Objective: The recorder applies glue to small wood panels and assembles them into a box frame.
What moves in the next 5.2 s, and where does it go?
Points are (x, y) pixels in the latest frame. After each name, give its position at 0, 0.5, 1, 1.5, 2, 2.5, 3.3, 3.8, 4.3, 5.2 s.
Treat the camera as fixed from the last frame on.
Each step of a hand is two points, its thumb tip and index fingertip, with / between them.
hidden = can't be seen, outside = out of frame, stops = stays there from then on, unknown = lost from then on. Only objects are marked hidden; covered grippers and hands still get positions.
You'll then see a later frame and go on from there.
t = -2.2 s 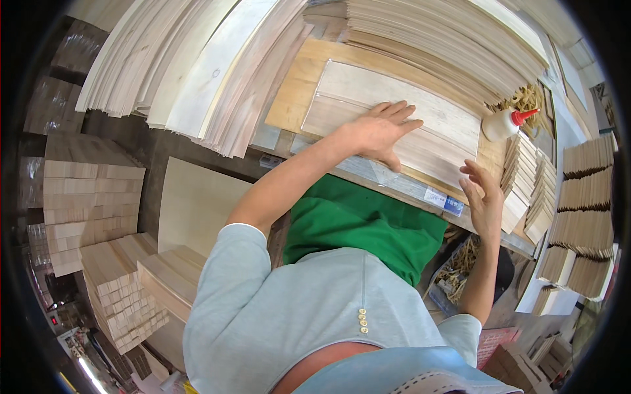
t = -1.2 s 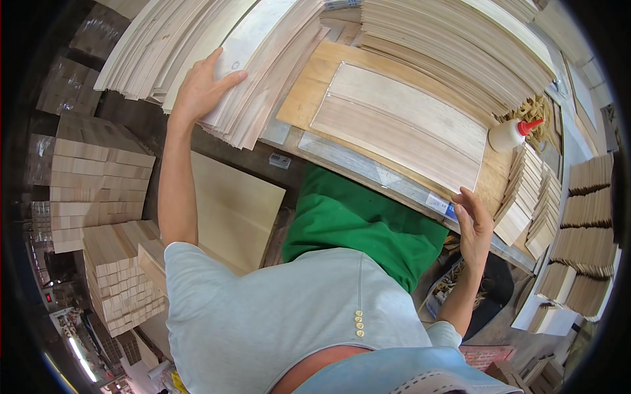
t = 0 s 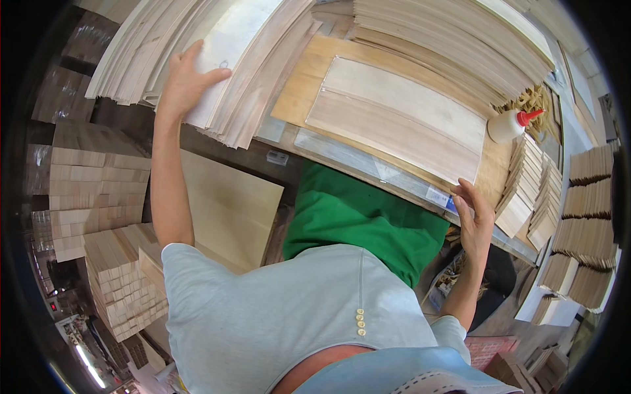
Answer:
long thin plywood base panel: (235, 41) (255, 47) (430, 117) (422, 115) (423, 114) (418, 114) (426, 116) (424, 114) (423, 115) (416, 114)
small square wood end panel: (513, 216) (513, 216) (513, 216) (513, 216) (513, 216) (513, 216) (514, 215) (509, 191) (497, 175) (490, 165)
left hand: (225, 71)/(198, 43) (198, 81)/(197, 64) (356, 87)/(356, 75) (362, 87)/(361, 77) (367, 86)/(366, 72) (364, 89)/(364, 78) (402, 105)/(405, 96) (403, 106)/(404, 97) (403, 106)/(402, 97) (411, 114)/(425, 88)
right hand: (456, 199)/(461, 181) (483, 183)/(491, 163) (491, 152)/(491, 143) (485, 152)/(485, 144) (488, 153)/(488, 147) (488, 152)/(488, 148) (500, 223)/(523, 230) (507, 206)/(516, 200) (489, 183)/(503, 175) (509, 211)/(531, 212)

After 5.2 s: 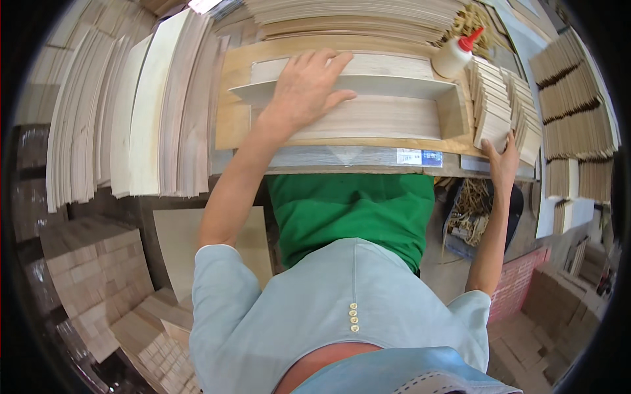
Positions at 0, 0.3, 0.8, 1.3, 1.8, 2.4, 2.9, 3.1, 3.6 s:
small square wood end panel: (494, 132) (496, 132) (429, 135) (210, 136) (234, 114) (238, 110) (238, 135) stops
left hand: (347, 89)/(349, 56) (351, 102)/(348, 63) (426, 173)/(419, 132) (214, 148)/(200, 135) (235, 126)/(221, 109) (246, 125)/(229, 106) (297, 72)/(294, 34) (323, 71)/(328, 42) (323, 67)/(320, 47)
right hand: (488, 139)/(510, 132) (495, 142)/(515, 136) (455, 154)/(457, 134) (475, 115)/(479, 96) (465, 116)/(469, 97) (464, 116)/(468, 96) (485, 130)/(479, 119) (474, 134)/(471, 124) (467, 136)/(465, 126)

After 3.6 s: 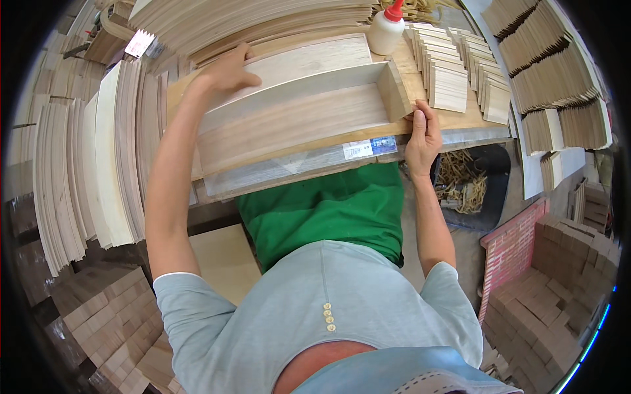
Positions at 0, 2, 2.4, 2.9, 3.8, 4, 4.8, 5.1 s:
long pale wood side panel: (288, 65) (283, 95) (301, 95) (303, 97) (272, 106) stops
small square wood end panel: (395, 92) (397, 115) (397, 115) (397, 115) (397, 115) hidden hidden hidden
left hand: (256, 80)/(250, 60) (244, 144)/(241, 77) (263, 142)/(262, 78) (258, 145)/(265, 80) (177, 180)/(168, 115) (176, 180)/(170, 117) (181, 176)/(173, 119) (182, 178)/(172, 119)
right hand: (420, 112)/(416, 101) (416, 101)/(409, 27) (413, 121)/(402, 44) (409, 118)/(387, 49) (414, 131)/(393, 55) (414, 131)/(393, 56) (418, 125)/(390, 54) (418, 119)/(390, 54)

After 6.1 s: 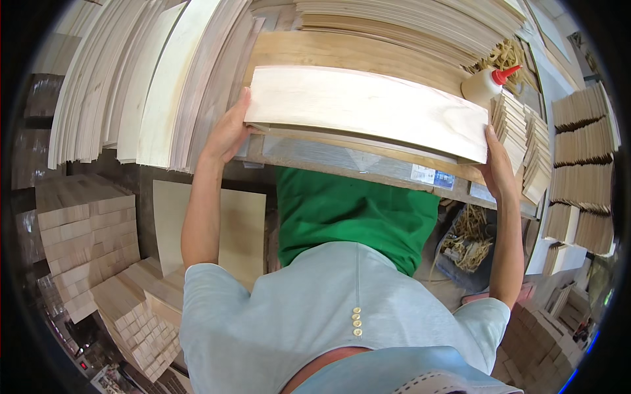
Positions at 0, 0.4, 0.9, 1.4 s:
long pale wood side panel: (370, 102) (372, 103) (377, 134) (376, 128)
small square wood end panel: (467, 162) (468, 160) (482, 145) (496, 129)
small square wood end panel: (256, 127) (257, 125) (259, 104) (262, 80)
left hand: (245, 87)/(268, 94) (249, 89)/(268, 90) (246, 111)/(264, 109) (270, 120)/(267, 55)
right hand: (490, 126)/(469, 127) (490, 124)/(469, 125) (492, 153)/(473, 151) (488, 165)/(494, 106)

